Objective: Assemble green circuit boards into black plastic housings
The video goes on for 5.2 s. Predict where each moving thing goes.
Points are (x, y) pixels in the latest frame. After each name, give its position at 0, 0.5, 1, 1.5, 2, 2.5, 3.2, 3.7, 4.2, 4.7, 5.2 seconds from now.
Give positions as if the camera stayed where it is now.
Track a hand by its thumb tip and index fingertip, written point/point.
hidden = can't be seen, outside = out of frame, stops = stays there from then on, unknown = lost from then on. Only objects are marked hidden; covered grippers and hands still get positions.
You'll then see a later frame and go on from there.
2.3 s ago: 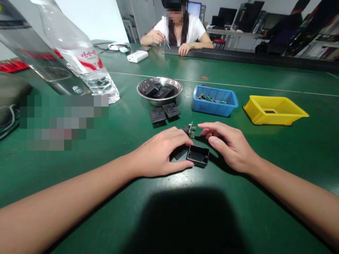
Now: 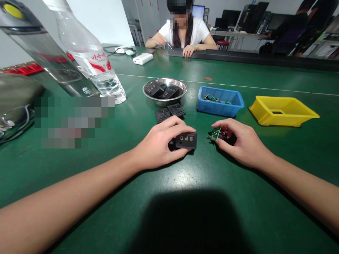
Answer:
black plastic SPD housing: (186, 140) (187, 141) (187, 141) (189, 137) (189, 136) (193, 141) (193, 138) stops
left hand: (187, 145)/(195, 134) (186, 145)/(196, 133) (185, 145)/(196, 133) (186, 144)/(188, 132) (183, 141)/(190, 131) (183, 145)/(193, 136) (186, 145)/(190, 133) stops
right hand: (218, 139)/(213, 131) (217, 139)/(212, 131) (217, 139)/(212, 131) (217, 139)/(212, 131) (217, 139)/(212, 131) (218, 138)/(219, 128) (215, 138)/(220, 128) (216, 139)/(217, 129) (216, 140)/(222, 134) (217, 140)/(218, 133) (215, 143)/(218, 141)

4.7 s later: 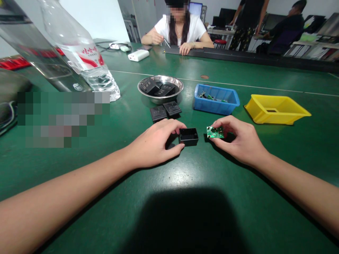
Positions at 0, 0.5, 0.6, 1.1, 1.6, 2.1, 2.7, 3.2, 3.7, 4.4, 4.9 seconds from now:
black plastic SPD housing: (189, 135) (189, 135) (189, 135) (189, 135) (189, 136) (190, 137) (190, 139) (189, 139) (190, 139) (185, 129) (188, 131)
green circuit board with coil: (215, 132) (212, 135) (212, 135) (210, 136) (212, 138) (212, 138) (212, 136) (213, 133) (211, 134) (209, 138) (209, 138)
flat black plastic lid: (171, 145) (171, 145) (171, 145) (171, 145) (171, 145) (171, 145) (171, 145) (171, 145) (171, 145) (168, 156) (168, 157)
left hand: (183, 144)/(186, 132) (183, 144)/(185, 132) (183, 145)/(186, 132) (183, 145)/(186, 132) (183, 145)/(185, 131) (183, 145)/(187, 133) (181, 145)/(189, 134) (185, 149)/(187, 131) (184, 148)/(187, 134) (181, 135)/(182, 122) (185, 140)/(182, 127)
right hand: (213, 138)/(213, 131) (211, 141)/(213, 139) (211, 142)/(212, 139) (214, 140)/(210, 134) (214, 141)/(207, 136) (212, 141)/(205, 134) (212, 140)/(206, 131) (212, 139)/(207, 126) (211, 140)/(206, 128) (180, 192)/(169, 172) (178, 199)/(169, 176)

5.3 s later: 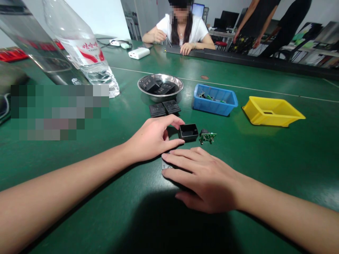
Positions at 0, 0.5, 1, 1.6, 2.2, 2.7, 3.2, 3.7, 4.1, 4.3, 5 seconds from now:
black plastic SPD housing: (188, 132) (185, 137) (184, 142) (182, 140) (184, 138) (183, 139) (184, 140) (183, 140) (186, 141) stops
green circuit board with coil: (208, 137) (208, 137) (208, 137) (214, 151) (214, 145) (214, 145) (213, 146) (214, 145) (215, 145) (215, 144) (216, 147)
flat black plastic lid: (169, 168) (211, 160) (230, 128) stops
left hand: (184, 141)/(183, 129) (180, 146)/(187, 124) (189, 161)/(184, 136) (187, 152)/(188, 133) (184, 148)/(189, 130) (186, 151)/(189, 131) (188, 152)/(189, 133) (176, 147)/(195, 130) (177, 148)/(189, 137) (179, 148)/(189, 138) (180, 148)/(188, 138)
right hand: (177, 193)/(165, 176) (219, 176)/(211, 170) (217, 153)/(209, 137) (216, 158)/(206, 145) (223, 150)/(217, 153) (222, 152)/(220, 148) (219, 154)/(212, 147) (221, 153)/(214, 149) (222, 154)/(218, 155) (222, 153)/(217, 147) (221, 153)/(214, 147)

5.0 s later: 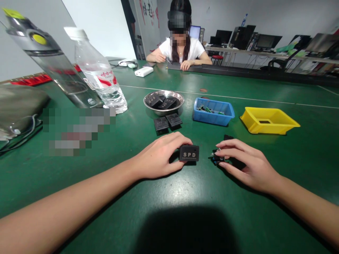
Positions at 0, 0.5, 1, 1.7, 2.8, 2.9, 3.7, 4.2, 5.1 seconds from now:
black plastic SPD housing: (189, 153) (190, 152) (188, 154) (188, 154) (188, 154) (188, 154) (188, 155) (183, 150) (187, 152)
green circuit board with coil: (217, 157) (219, 159) (221, 159) (225, 159) (218, 157) stops
right hand: (222, 163)/(215, 156) (221, 163)/(216, 156) (223, 163)/(214, 155) (226, 163)/(218, 155) (221, 162)/(222, 154) (221, 163)/(221, 153) (218, 165)/(214, 157) stops

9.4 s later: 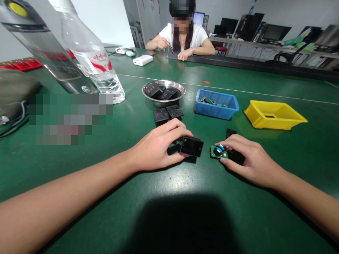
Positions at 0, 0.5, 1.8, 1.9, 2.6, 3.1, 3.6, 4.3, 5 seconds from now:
black plastic SPD housing: (191, 147) (191, 147) (191, 147) (191, 147) (191, 148) (191, 147) (184, 144) (190, 146) (190, 147)
left hand: (187, 152)/(192, 139) (186, 151)/(192, 138) (186, 151)/(192, 139) (186, 151)/(192, 138) (186, 152)/(192, 139) (185, 151)/(191, 139) (182, 155)/(183, 139) (183, 150)/(190, 141) (183, 150)/(190, 141)

